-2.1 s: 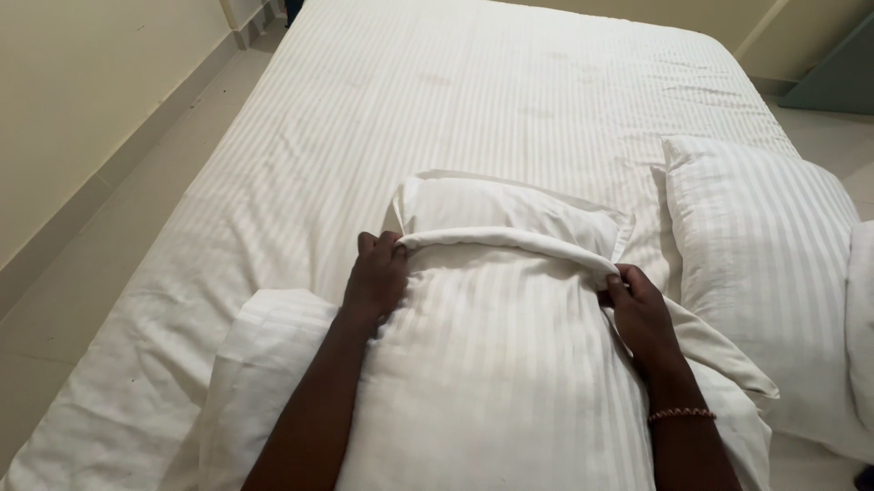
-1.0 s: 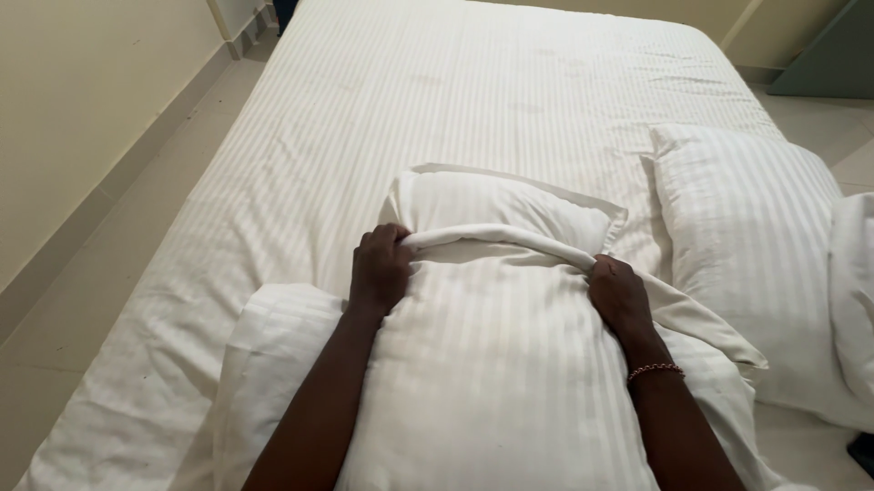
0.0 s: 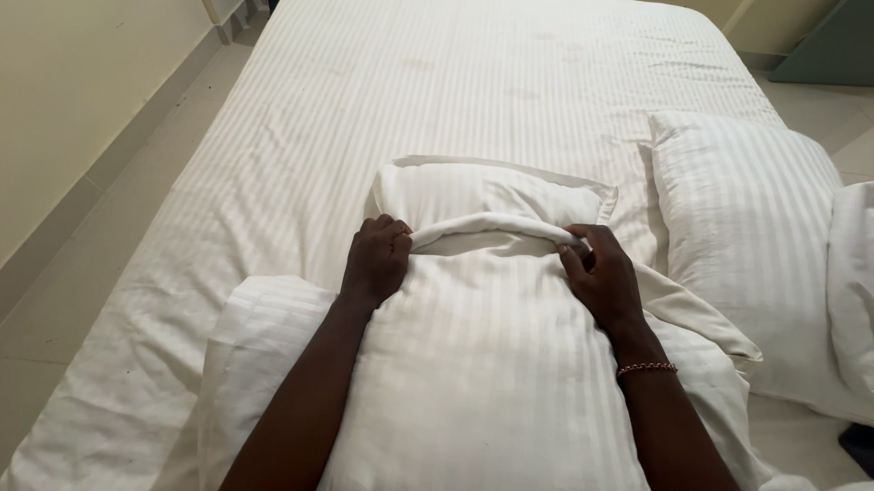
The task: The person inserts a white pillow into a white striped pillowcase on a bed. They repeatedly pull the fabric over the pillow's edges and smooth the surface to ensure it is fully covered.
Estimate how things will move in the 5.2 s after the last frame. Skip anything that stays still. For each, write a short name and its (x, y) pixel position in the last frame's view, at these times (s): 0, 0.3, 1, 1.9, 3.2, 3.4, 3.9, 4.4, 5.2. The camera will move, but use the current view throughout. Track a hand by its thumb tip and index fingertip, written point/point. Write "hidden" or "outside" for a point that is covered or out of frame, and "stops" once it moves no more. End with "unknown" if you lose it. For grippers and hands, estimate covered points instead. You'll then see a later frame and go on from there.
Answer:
left hand: (403, 237)/(410, 242) (419, 232)/(420, 235) (414, 230)/(413, 242) (421, 232)/(422, 239) (433, 226)/(433, 231) (434, 219)/(432, 236) (421, 230)/(401, 237) (412, 214)/(408, 240) (388, 215)/(399, 244)
right hand: (566, 249)/(573, 232) (577, 250)/(566, 247) (553, 234)/(552, 245) (549, 233)/(542, 238) (541, 223)/(538, 229) (530, 218)/(533, 237) (547, 221)/(558, 251) (568, 209)/(564, 253) (586, 213)/(577, 263)

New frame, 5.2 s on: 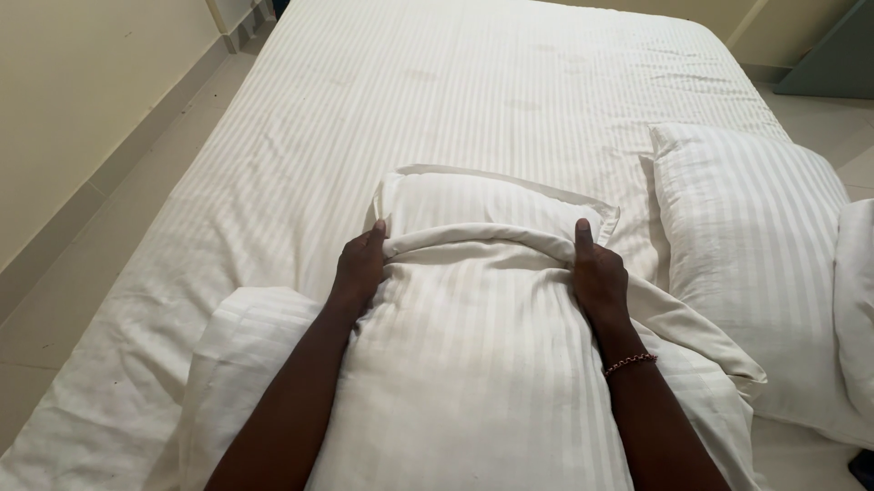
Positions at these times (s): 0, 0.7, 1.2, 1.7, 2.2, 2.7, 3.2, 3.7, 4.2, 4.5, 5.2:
left hand: (382, 223)/(394, 252) (383, 227)/(389, 262) (375, 255)/(374, 265) (399, 277)/(399, 263) (394, 267)/(391, 262) (395, 235)/(397, 227) (397, 226)/(394, 229) (418, 245)/(408, 247) (429, 252)/(423, 240) (425, 261)/(418, 247) (429, 260)/(443, 248)
right hand: (582, 222)/(574, 274) (584, 215)/(573, 269) (580, 244)/(573, 277) (575, 300)/(580, 293) (572, 266)/(571, 263) (577, 248)/(581, 241) (585, 253)/(576, 249) (571, 262)/(568, 257) (532, 254)/(534, 235) (535, 258)/(530, 242) (518, 265)/(510, 250)

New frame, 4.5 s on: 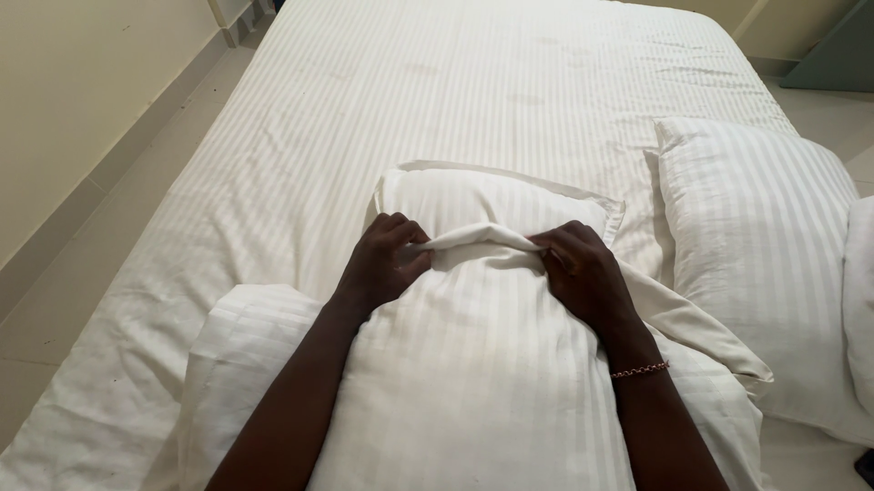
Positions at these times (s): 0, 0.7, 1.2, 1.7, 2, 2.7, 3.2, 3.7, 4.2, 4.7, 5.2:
white striped pillowcase: (494, 213) (494, 215) (493, 217) (489, 215) (493, 216) (490, 217) (494, 210) (493, 204) stops
left hand: (428, 257)/(422, 244) (433, 256)/(447, 244) (421, 234)/(419, 243) (415, 236)/(401, 248) (419, 236)/(409, 258) (399, 235)/(393, 262) (399, 288)/(399, 262) (413, 284)/(415, 258) (407, 281)/(407, 274) (406, 271)/(406, 259) (383, 224)/(393, 207)
right hand: (540, 255)/(535, 239) (522, 262)/(515, 247) (543, 238)/(543, 242) (544, 240)/(562, 261) (545, 237)/(559, 263) (550, 250)/(564, 274) (578, 298)/(589, 284) (561, 297)/(559, 271) (572, 298)/(577, 298) (574, 288)/(571, 285) (577, 242)/(583, 225)

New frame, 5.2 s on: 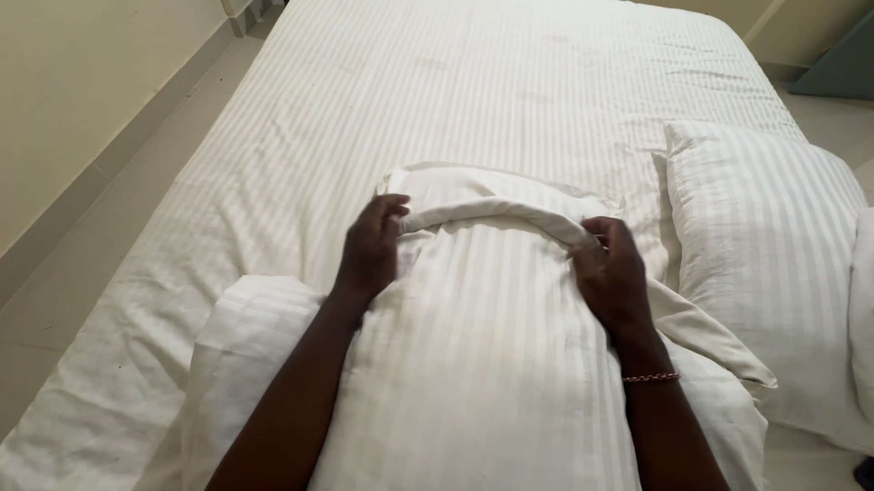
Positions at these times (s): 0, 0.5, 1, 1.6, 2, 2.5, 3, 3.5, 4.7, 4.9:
white striped pillowcase: (498, 196) (502, 209) (504, 205) (498, 214) (503, 200) stops
left hand: (390, 219)/(400, 203) (420, 230)/(422, 234) (442, 228)/(431, 228) (456, 208)/(442, 240) (440, 227)/(427, 212) (421, 205)/(421, 223) (408, 229)/(402, 223) (397, 204)/(406, 216) (392, 222)/(403, 226) (383, 221)/(398, 231)
right hand: (584, 242)/(590, 226) (567, 243)/(562, 241) (552, 230)/(567, 240) (533, 216)/(531, 236) (541, 236)/(554, 223) (546, 208)/(546, 232) (563, 249)/(571, 239) (580, 229)/(570, 234) (587, 231)/(576, 240) (594, 228)/(578, 231)

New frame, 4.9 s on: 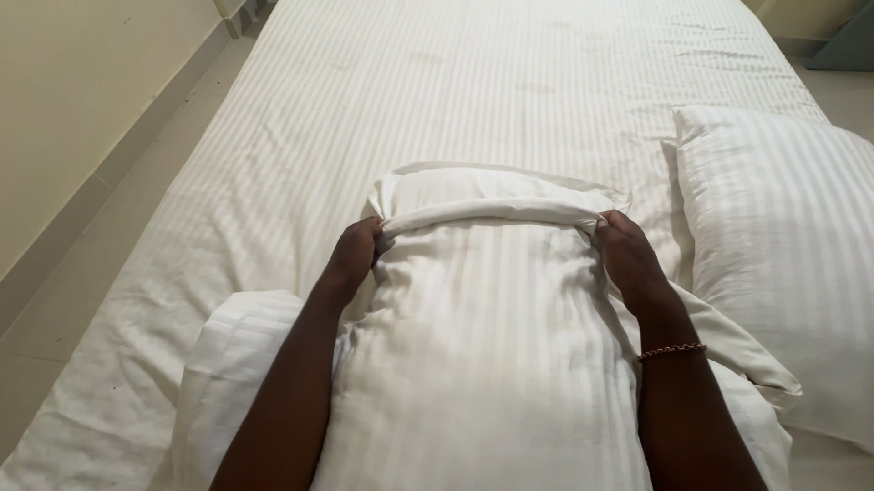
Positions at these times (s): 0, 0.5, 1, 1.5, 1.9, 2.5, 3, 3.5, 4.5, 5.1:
white striped pillowcase: (497, 198) (497, 197) (496, 201) (495, 198) (495, 200) (499, 208) (496, 206) (494, 205) (494, 214) (500, 217)
left hand: (378, 224)/(394, 234) (403, 212)/(397, 217) (400, 212)/(401, 221) (434, 230)/(415, 219) (432, 233)/(415, 222) (414, 241)/(411, 230) (410, 244)/(407, 226) (406, 248)/(400, 232) (404, 253)/(402, 232) (395, 257)/(386, 248)
right hand: (600, 225)/(582, 228) (584, 224)/(585, 219) (586, 237)/(573, 233) (557, 224)/(565, 208) (545, 237)/(559, 221) (552, 256)/(568, 248) (559, 255)/(569, 237) (567, 262)/(566, 243) (574, 270)/(578, 240) (588, 273)/(598, 262)

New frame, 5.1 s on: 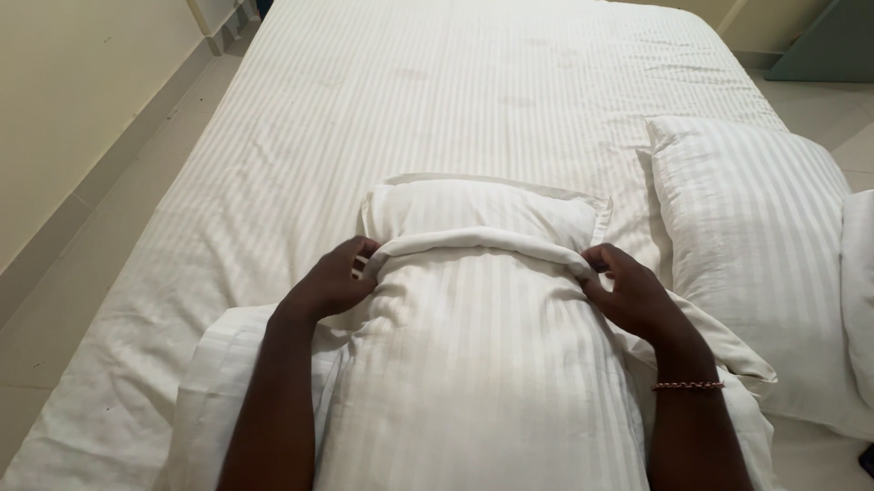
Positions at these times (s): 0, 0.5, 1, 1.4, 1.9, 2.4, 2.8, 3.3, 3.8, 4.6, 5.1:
left hand: (385, 262)/(376, 254) (374, 282)/(364, 265) (380, 271)/(374, 258) (374, 302)/(367, 286) (395, 258)/(404, 261) (365, 279)/(359, 269) (386, 257)/(375, 252) (384, 252)/(387, 239) (375, 252)/(373, 237) (370, 280)/(377, 265) (367, 299)/(377, 286)
right hand: (569, 271)/(578, 261) (576, 290)/(587, 281) (578, 290)/(585, 276) (574, 306)/(584, 291) (574, 290)/(563, 266) (581, 291)/(595, 282) (575, 274)/(577, 259) (567, 267)/(562, 258) (570, 260)/(575, 247) (573, 291)/(572, 272) (572, 307)/(567, 294)

